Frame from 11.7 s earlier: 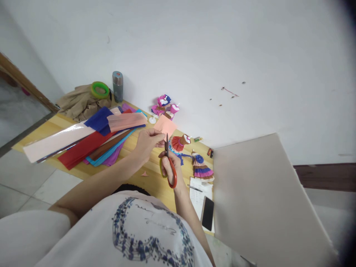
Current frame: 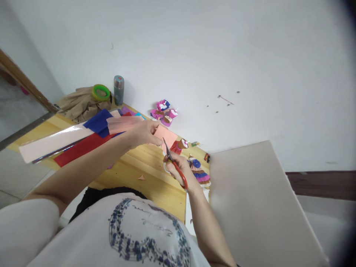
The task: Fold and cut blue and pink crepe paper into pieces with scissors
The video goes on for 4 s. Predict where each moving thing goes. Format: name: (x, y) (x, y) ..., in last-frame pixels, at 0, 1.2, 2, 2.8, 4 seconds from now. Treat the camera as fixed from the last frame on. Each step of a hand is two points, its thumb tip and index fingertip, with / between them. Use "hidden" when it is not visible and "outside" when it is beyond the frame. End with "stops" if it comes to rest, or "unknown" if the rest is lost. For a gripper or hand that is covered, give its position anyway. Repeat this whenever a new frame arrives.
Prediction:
right hand: (163, 163)/(165, 165) (164, 163)/(169, 168) (162, 165)/(168, 168) (166, 168)/(166, 169) (165, 171)/(165, 170)

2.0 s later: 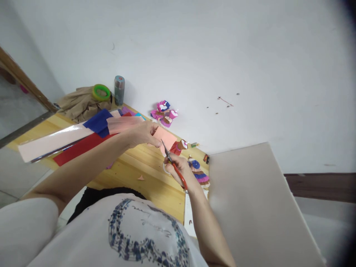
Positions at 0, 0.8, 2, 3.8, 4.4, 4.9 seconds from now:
red-handled scissors: (170, 159) (171, 162) (170, 165) (170, 170) (183, 154) (184, 154)
left hand: (163, 147)/(163, 142) (161, 145)/(162, 141) (162, 150)/(164, 143) (158, 151)/(161, 146) (169, 144)/(169, 143) (172, 149)/(168, 146)
right hand: (162, 165)/(167, 169) (165, 169)/(165, 170) (165, 171)/(165, 171) (163, 178)/(163, 172) (175, 151)/(177, 149) (173, 149)/(178, 147)

